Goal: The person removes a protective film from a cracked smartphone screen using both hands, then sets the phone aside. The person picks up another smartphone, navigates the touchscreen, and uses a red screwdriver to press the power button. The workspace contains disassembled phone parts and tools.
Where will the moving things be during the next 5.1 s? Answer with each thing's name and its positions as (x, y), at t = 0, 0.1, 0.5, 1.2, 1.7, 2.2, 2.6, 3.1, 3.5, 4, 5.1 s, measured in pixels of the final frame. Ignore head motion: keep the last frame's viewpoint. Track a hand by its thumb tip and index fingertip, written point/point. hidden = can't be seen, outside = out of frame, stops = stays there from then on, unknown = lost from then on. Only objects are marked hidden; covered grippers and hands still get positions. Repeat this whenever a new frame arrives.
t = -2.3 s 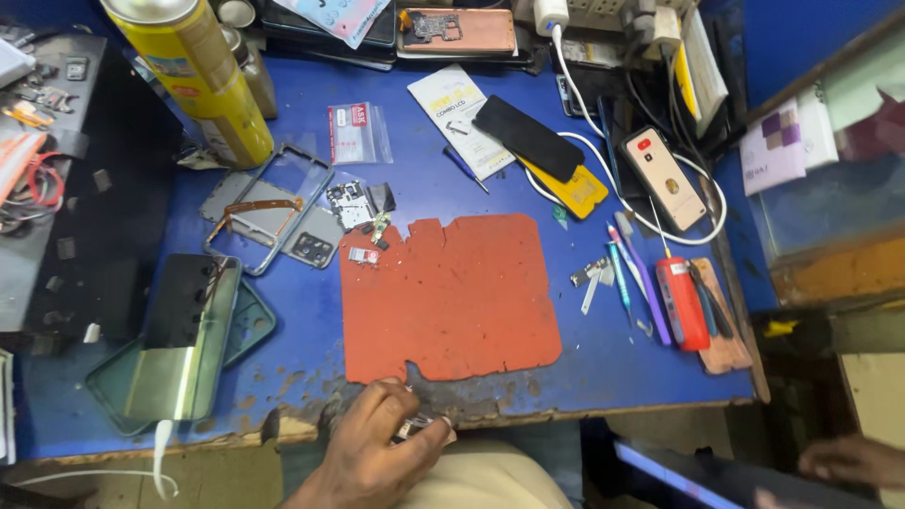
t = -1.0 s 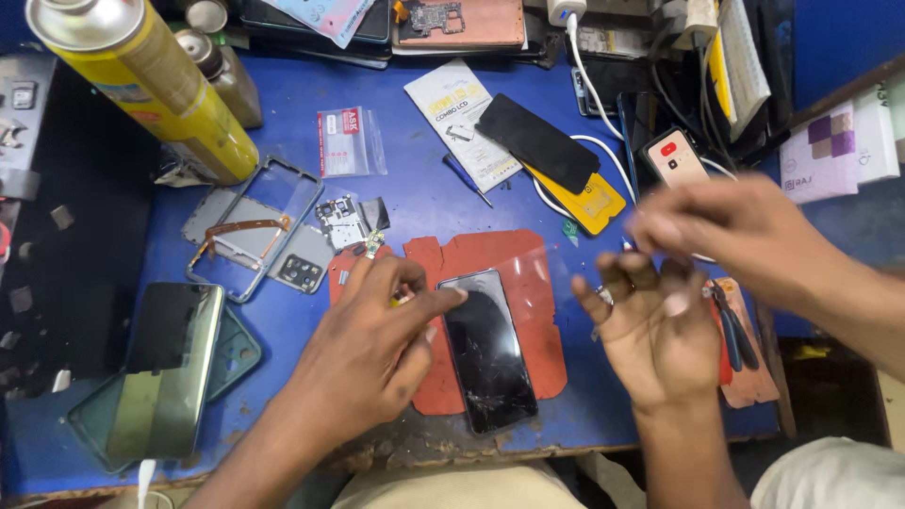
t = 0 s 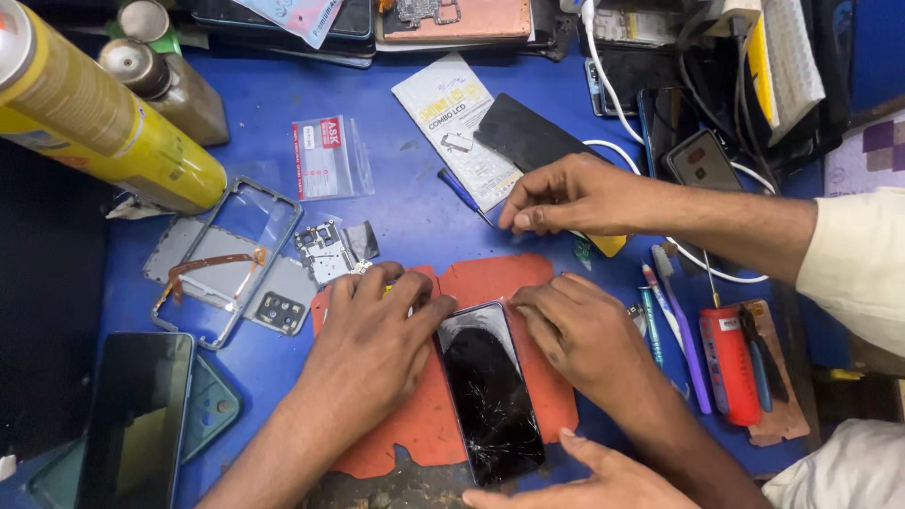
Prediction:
yellow and white wire spool: (387, 290) (388, 289) (383, 294) (384, 295) (365, 303) (379, 309) (355, 323) (354, 343) hidden hidden hidden
left hand: (425, 342)/(449, 304) (425, 340)/(446, 302) (417, 346)/(436, 301) (421, 347)/(433, 306) (408, 346)/(405, 325) (415, 354)/(417, 316) (397, 366)/(396, 334) (396, 380)/(396, 331) (385, 401)/(383, 354) (361, 398)/(362, 353) (350, 441)/(354, 386)
right hand: (523, 312)/(519, 301) (523, 311)/(521, 300) (530, 317)/(527, 306) (554, 326)/(550, 313) (553, 323)/(547, 312) (586, 345)/(573, 331) (585, 342)/(577, 329) (578, 355)/(571, 348) (584, 350)/(576, 337) (590, 353)/(581, 342) (589, 359)/(581, 352)

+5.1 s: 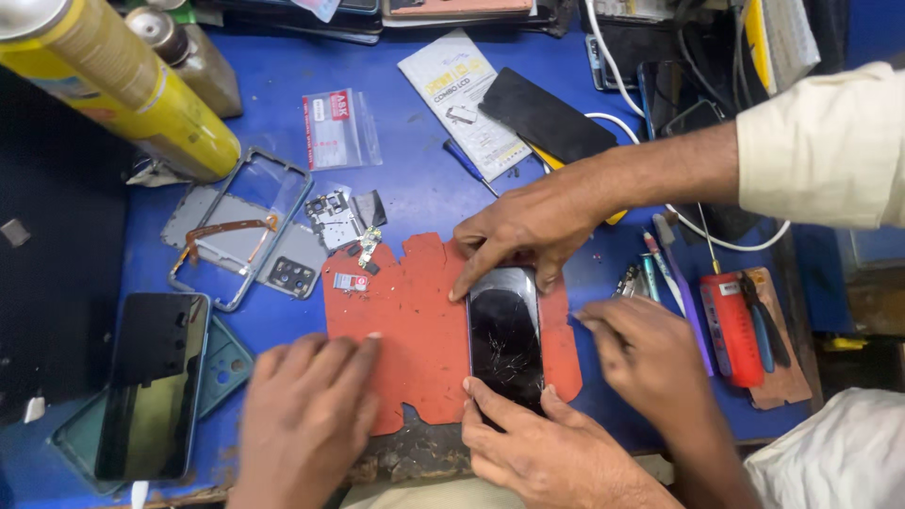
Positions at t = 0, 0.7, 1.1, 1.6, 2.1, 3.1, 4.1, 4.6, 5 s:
left hand: (364, 391)/(369, 338) (383, 397)/(383, 350) (329, 411)/(330, 378) (460, 356)/(468, 299) (343, 449)/(359, 393) (450, 370)/(454, 326) (463, 357)/(469, 311) (338, 488)/(355, 442) (335, 460)/(345, 423)
right hand: (594, 318)/(586, 311) (599, 324)/(601, 311) (573, 316)/(568, 308) (530, 463)/(504, 441) (595, 306)/(596, 296) (523, 477)/(500, 444) (519, 468)/(490, 441) (549, 357)/(547, 331) (588, 346)/(582, 337)

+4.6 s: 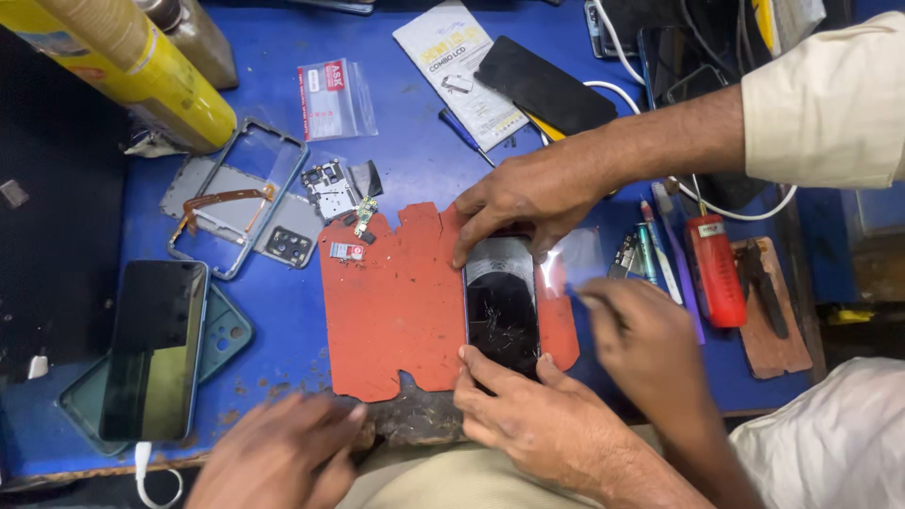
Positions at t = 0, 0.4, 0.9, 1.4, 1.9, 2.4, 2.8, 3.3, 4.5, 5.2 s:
left hand: (339, 460)/(355, 416) (335, 431)/(345, 396) (454, 338)/(457, 298) (338, 490)/(353, 455) (435, 347)/(435, 321) (398, 409)/(405, 367) (328, 508)/(345, 472) (453, 349)/(448, 331) (400, 406)/(406, 376) (352, 485)/(361, 445)
right hand: (545, 327)/(543, 301) (583, 316)/(577, 307) (547, 415)/(498, 402) (565, 298)/(560, 287) (549, 410)/(491, 400) (547, 400)/(487, 391) (537, 383)/(489, 378) (552, 400)/(494, 395) (543, 410)/(485, 398) (553, 392)/(493, 390)

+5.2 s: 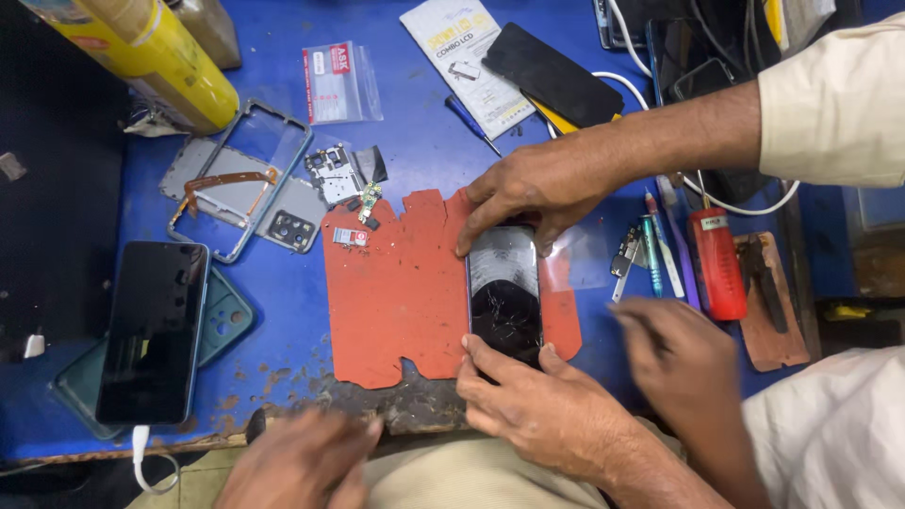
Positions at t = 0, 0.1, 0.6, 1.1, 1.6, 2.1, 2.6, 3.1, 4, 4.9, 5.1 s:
yellow and white wire spool: hidden hidden hidden hidden hidden (288, 490) hidden hidden (316, 434) hidden hidden
left hand: (349, 472)/(359, 432) (335, 498)/(333, 473) (336, 452)/(352, 422) (449, 347)/(453, 322) (332, 506)/(350, 474) (319, 468)/(339, 434) (422, 360)/(430, 333) (340, 480)/(371, 445) (344, 429)/(368, 397) (355, 508)/(376, 483) outside/(353, 505)
right hand: (554, 384)/(494, 380) (545, 396)/(490, 384) (556, 379)/(489, 376) (536, 413)/(484, 393) (548, 368)/(486, 362) (554, 374)/(491, 373) (547, 397)/(482, 385) (536, 398)/(492, 376) (502, 427)/(491, 399) (532, 403)/(491, 388) (512, 409)/(492, 388)

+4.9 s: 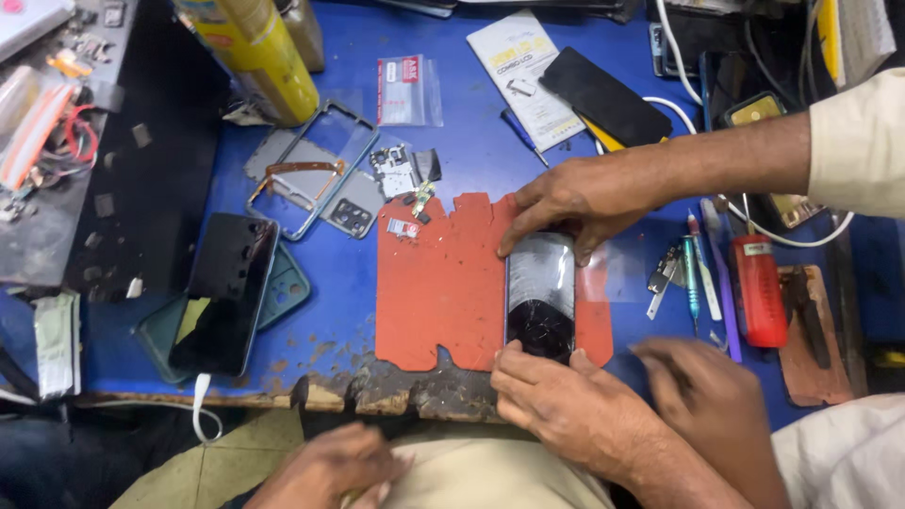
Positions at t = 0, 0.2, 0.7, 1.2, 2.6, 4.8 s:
yellow and white wire spool: hidden hidden (310, 469) hidden (368, 404) (358, 324)
left hand: (383, 488)/(404, 468) (369, 503)/(375, 492) (344, 459)/(372, 425) (456, 366)/(467, 340) (393, 405)/(410, 372) (641, 354)/(665, 268)
right hand: (564, 406)/(524, 386) (543, 410)/(524, 387) (553, 422)/(523, 391) (551, 414)/(521, 388) (581, 376)/(495, 374) (637, 336)/(624, 314)

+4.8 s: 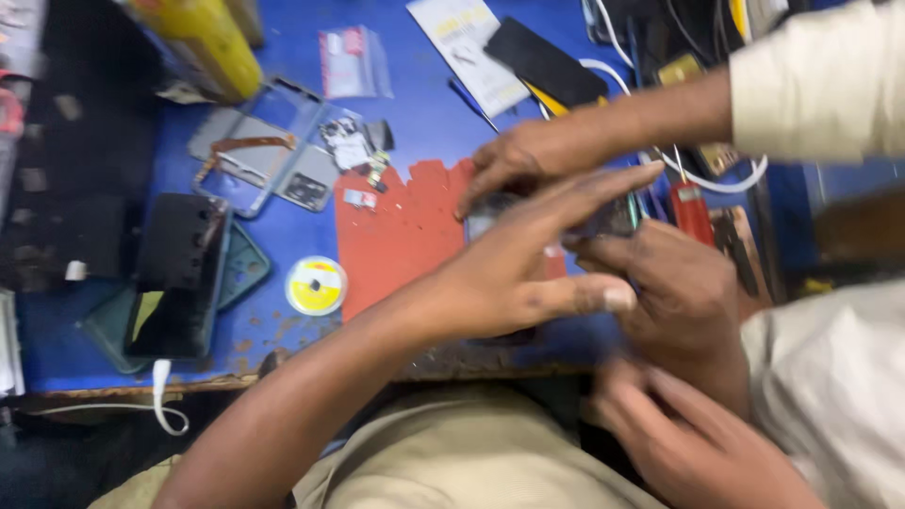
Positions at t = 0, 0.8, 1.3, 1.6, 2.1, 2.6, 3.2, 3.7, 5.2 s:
left hand: (592, 288)/(609, 200) (616, 311)/(607, 260) (558, 221)/(542, 170) (449, 206)/(466, 234) (472, 286)/(468, 270) (378, 213)/(383, 230) (450, 235)/(433, 235) (343, 215)/(377, 247) (462, 189)/(464, 186)
right hand: (590, 278)/(576, 257) (647, 140)/(618, 129) (763, 100)/(687, 141) (807, 112)/(728, 151) (517, 277)/(510, 219) (752, 194)/(714, 228) (591, 213)/(579, 249) (656, 147)/(624, 192) (561, 207)/(555, 201)

